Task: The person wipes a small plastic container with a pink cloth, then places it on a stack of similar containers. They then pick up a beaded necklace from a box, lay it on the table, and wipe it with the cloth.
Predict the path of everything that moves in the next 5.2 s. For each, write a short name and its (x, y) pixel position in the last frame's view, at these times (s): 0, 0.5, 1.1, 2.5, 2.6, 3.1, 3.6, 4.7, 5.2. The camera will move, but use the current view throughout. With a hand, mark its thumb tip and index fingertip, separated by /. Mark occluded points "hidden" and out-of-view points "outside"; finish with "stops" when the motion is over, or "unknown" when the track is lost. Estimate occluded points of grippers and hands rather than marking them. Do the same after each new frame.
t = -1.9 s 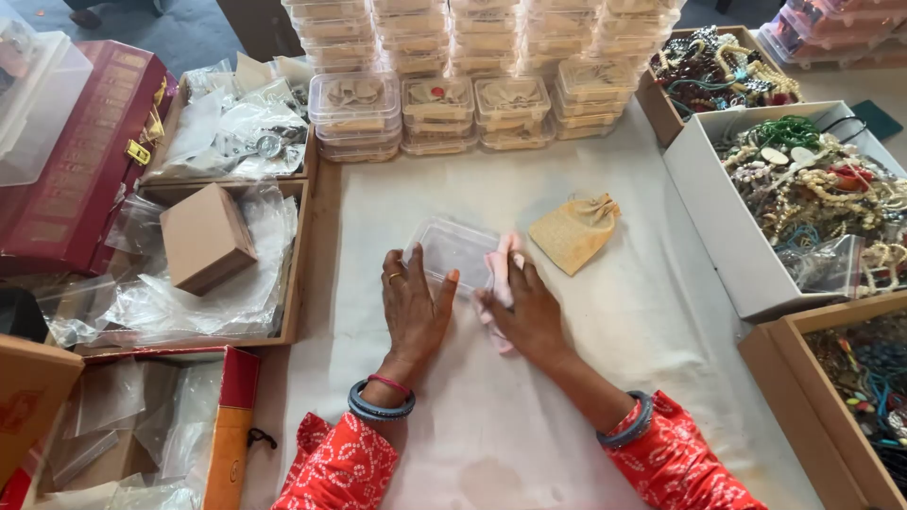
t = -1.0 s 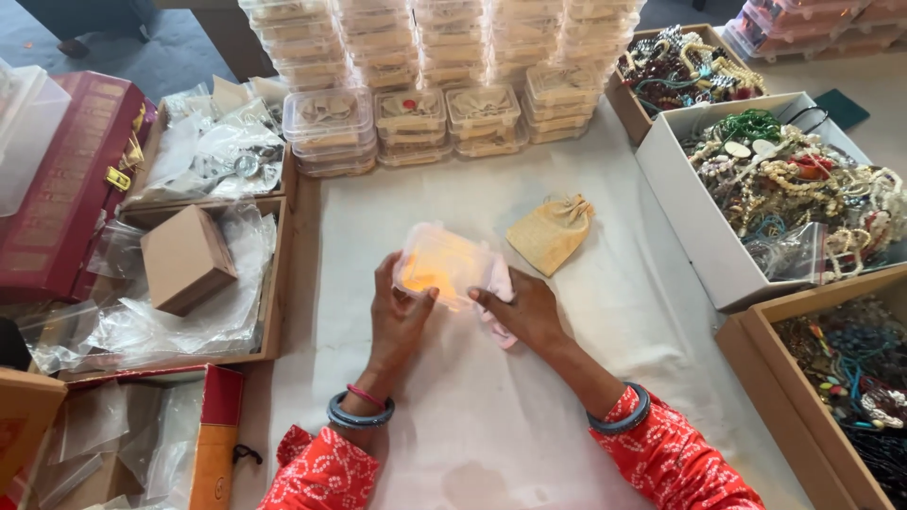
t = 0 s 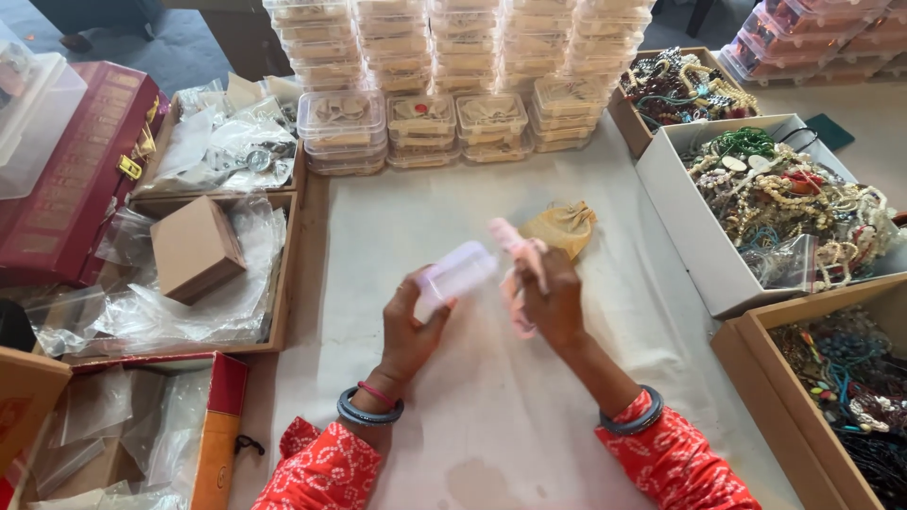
small clear plastic container with hinged lid: (455, 279) (441, 303) (443, 306) (457, 283) (454, 286) (449, 268) (470, 300) (473, 289) (462, 296)
pink cloth: (520, 272) (485, 299) (480, 305) (504, 301) (492, 300) (464, 316) (543, 282) (444, 283) (475, 262)
left hand: (450, 297)/(435, 267) (415, 276)/(429, 261) (424, 274)/(440, 263) (412, 281)/(423, 274) (411, 283)/(425, 280) (412, 284)/(433, 283) (430, 286)/(417, 268) (451, 332)/(411, 248) (463, 339)/(414, 248)
right hand: (526, 267)/(524, 253) (491, 295)/(480, 272) (494, 319)/(479, 274) (508, 285)/(518, 265) (483, 305)/(505, 258) (462, 340)/(457, 299) (562, 251)/(555, 261) (428, 311)/(425, 285) (471, 277)/(467, 250)

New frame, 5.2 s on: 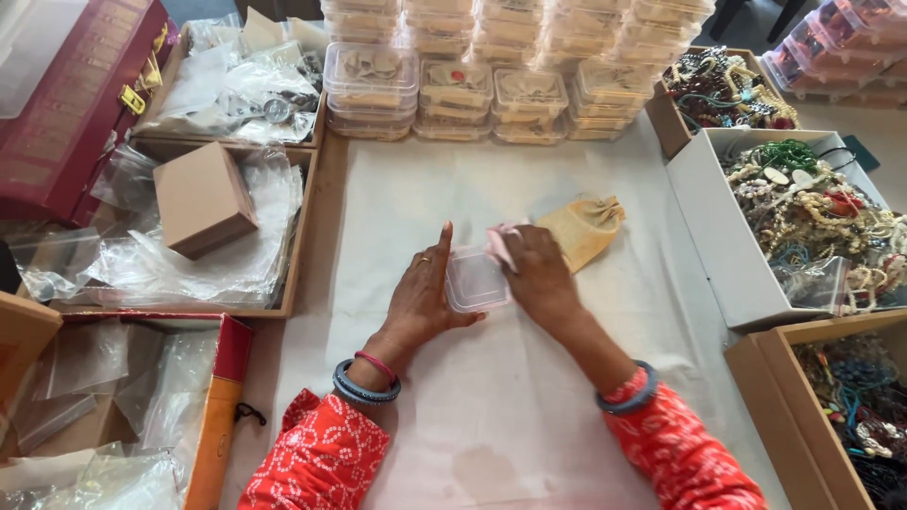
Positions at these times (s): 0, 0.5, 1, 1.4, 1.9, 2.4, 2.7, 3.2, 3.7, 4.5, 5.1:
small clear plastic container with hinged lid: (485, 276) (490, 274) (486, 268) (482, 264) (505, 281) (491, 284) (485, 268) (507, 317) (466, 282) (472, 254) (498, 280)
pink cloth: (503, 244) (524, 239) (547, 283) (555, 281) (517, 304) (559, 274) (546, 285) (573, 288) (549, 294) (545, 295) (528, 266)
left hand: (478, 321)/(442, 221) (478, 320)/(440, 221) (474, 308)/(452, 222) (469, 284)/(416, 212) (485, 307)/(488, 252) (483, 303)/(488, 260) (481, 300)/(469, 253) (479, 292)/(488, 263) (436, 258)/(437, 250) (451, 261)/(420, 232) (498, 328)/(450, 239)
right hand: (496, 259)/(497, 230) (514, 246)/(532, 229) (530, 272)/(536, 270) (536, 276)/(542, 263) (514, 321)/(492, 300) (548, 279)/(538, 269) (529, 288)/(531, 254) (540, 281)/(538, 267) (511, 290)/(515, 261) (510, 291)/(530, 266) (517, 286)/(521, 256)

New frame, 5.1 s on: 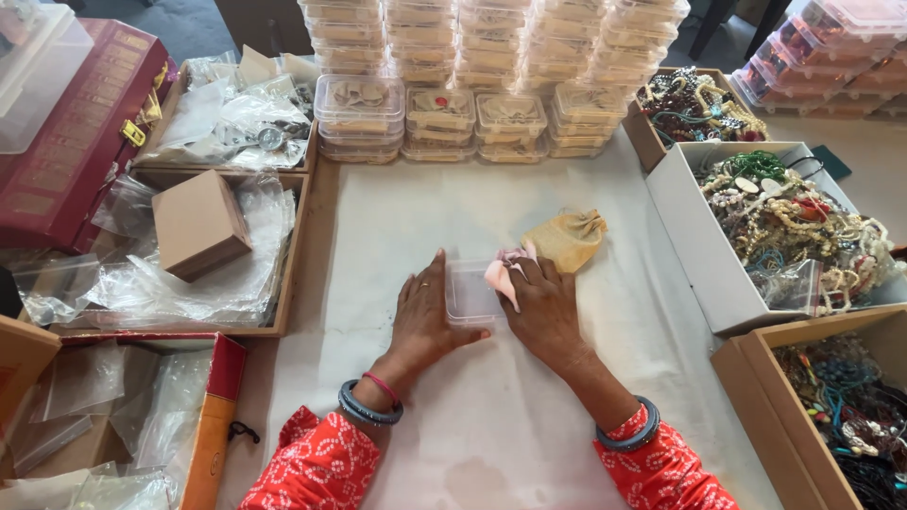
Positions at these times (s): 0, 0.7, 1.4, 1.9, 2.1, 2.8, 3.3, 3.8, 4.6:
pink cloth: (509, 273) (500, 312) (614, 293) (614, 293) (614, 293) (614, 293) (614, 293) (614, 293) (492, 299)
right hand: (504, 295)/(506, 266) (512, 335)/(498, 309) (528, 325)/(530, 285) (521, 328)/(521, 279) (510, 337)/(510, 287) (526, 297)/(528, 270) (519, 207)/(516, 226) (611, 304)/(608, 248) (491, 295)/(479, 276)

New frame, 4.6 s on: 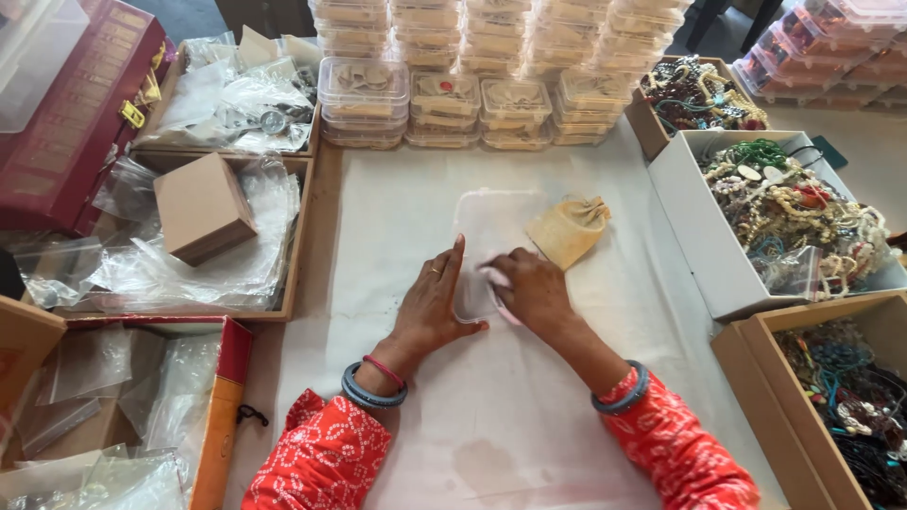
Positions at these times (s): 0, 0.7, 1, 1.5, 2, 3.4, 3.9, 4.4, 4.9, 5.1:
small clear plastic container with hinged lid: (499, 273) (497, 263) (507, 262) (514, 273) (536, 282) (504, 288) (475, 299) (446, 289) stops
pink cloth: (500, 288) (512, 255) (489, 287) (528, 263) (523, 298) (504, 307) (496, 342) (499, 277) (487, 265) (468, 268)
left hand: (484, 330)/(456, 233) (482, 315)/(471, 239) (482, 307)/(476, 241) (478, 313)/(492, 258) (485, 314)/(510, 276) (489, 296)/(476, 236) (451, 265)/(450, 236) (436, 240)/(448, 250) (434, 243)/(446, 243) (434, 243)/(450, 251)
right hand: (495, 285)/(484, 266) (506, 273)/(501, 247) (488, 298)/(476, 265) (536, 283)/(519, 271) (527, 312)/(517, 282) (487, 301)/(486, 280) (492, 347)/(478, 326) (489, 310)/(478, 281) (500, 291)/(490, 268) (476, 288)/(466, 274)

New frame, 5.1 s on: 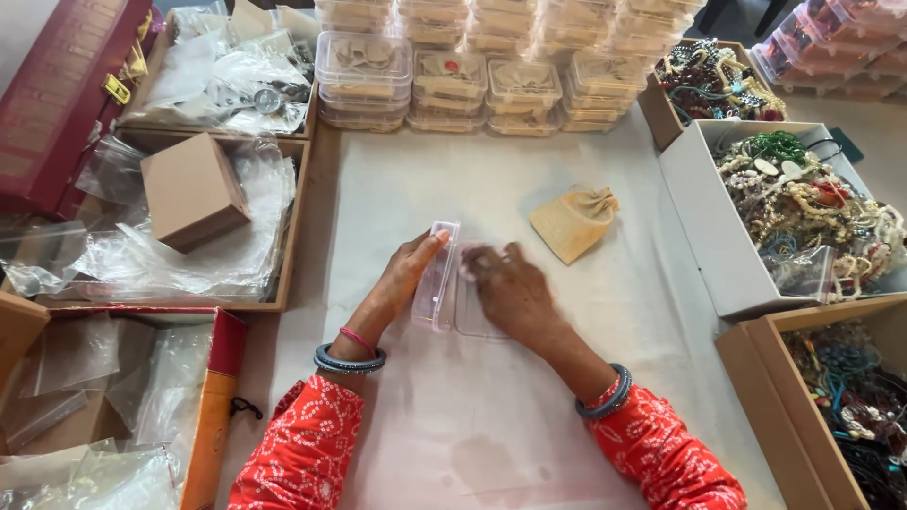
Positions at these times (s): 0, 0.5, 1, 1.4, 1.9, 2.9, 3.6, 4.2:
small clear plastic container with hinged lid: (449, 282) (450, 283) (454, 282) (457, 261) (492, 257) (524, 276) (536, 281) (532, 287)
pink cloth: (476, 262) (510, 317) (534, 284) (592, 316) (610, 299) (485, 312) stops
left hand: (440, 234)/(456, 241) (441, 233)/(452, 229) (442, 233)/(456, 239) (428, 229)/(425, 190) (466, 309)/(454, 228) (487, 320)/(484, 245) (500, 311)/(499, 250) (496, 322)/(493, 250)
right hand: (482, 280)/(472, 266) (520, 337)/(512, 325) (523, 311)/(517, 294) (590, 322)/(588, 305) (608, 327)/(601, 287) (488, 321)/(477, 315) (543, 292)/(529, 271) (503, 335)/(490, 313)

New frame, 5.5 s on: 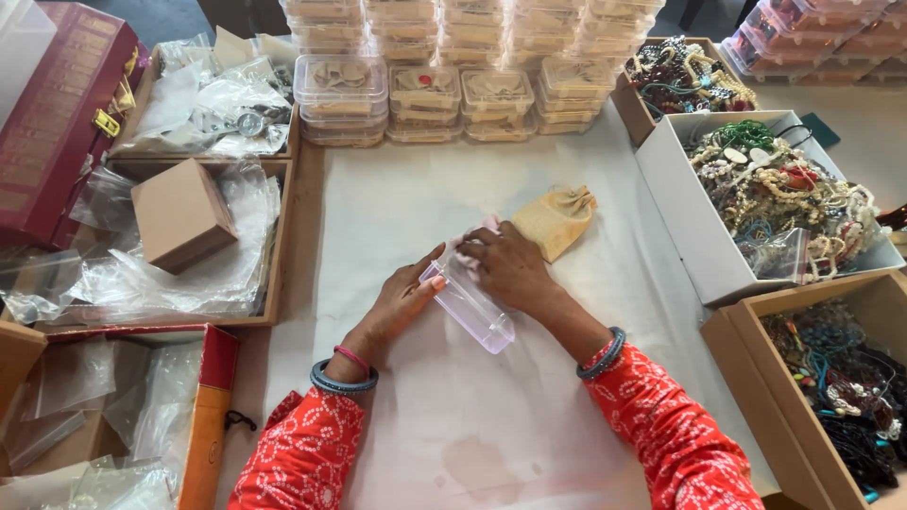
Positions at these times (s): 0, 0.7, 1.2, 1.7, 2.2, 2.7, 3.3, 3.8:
small clear plastic container with hinged lid: (473, 297) (471, 299) (477, 293) (476, 292) (482, 259) (471, 243) (489, 253) (498, 259)
pink cloth: (479, 241) (474, 251) (545, 240) (534, 262) (532, 265) (489, 256) (489, 269) (469, 310)
left hand: (442, 279)/(440, 243) (443, 278)/(444, 252) (441, 273)/(442, 249) (443, 277)/(443, 249) (459, 315)/(443, 241) (459, 312)/(445, 237) (464, 312)/(466, 248) (458, 305)/(474, 256)
right hand: (468, 270)/(460, 255) (471, 283)/(455, 261) (535, 264)/(527, 245) (537, 288)/(526, 267) (542, 286)/(522, 267) (484, 279)/(467, 248) (496, 273)/(499, 246) (472, 321)/(462, 293)

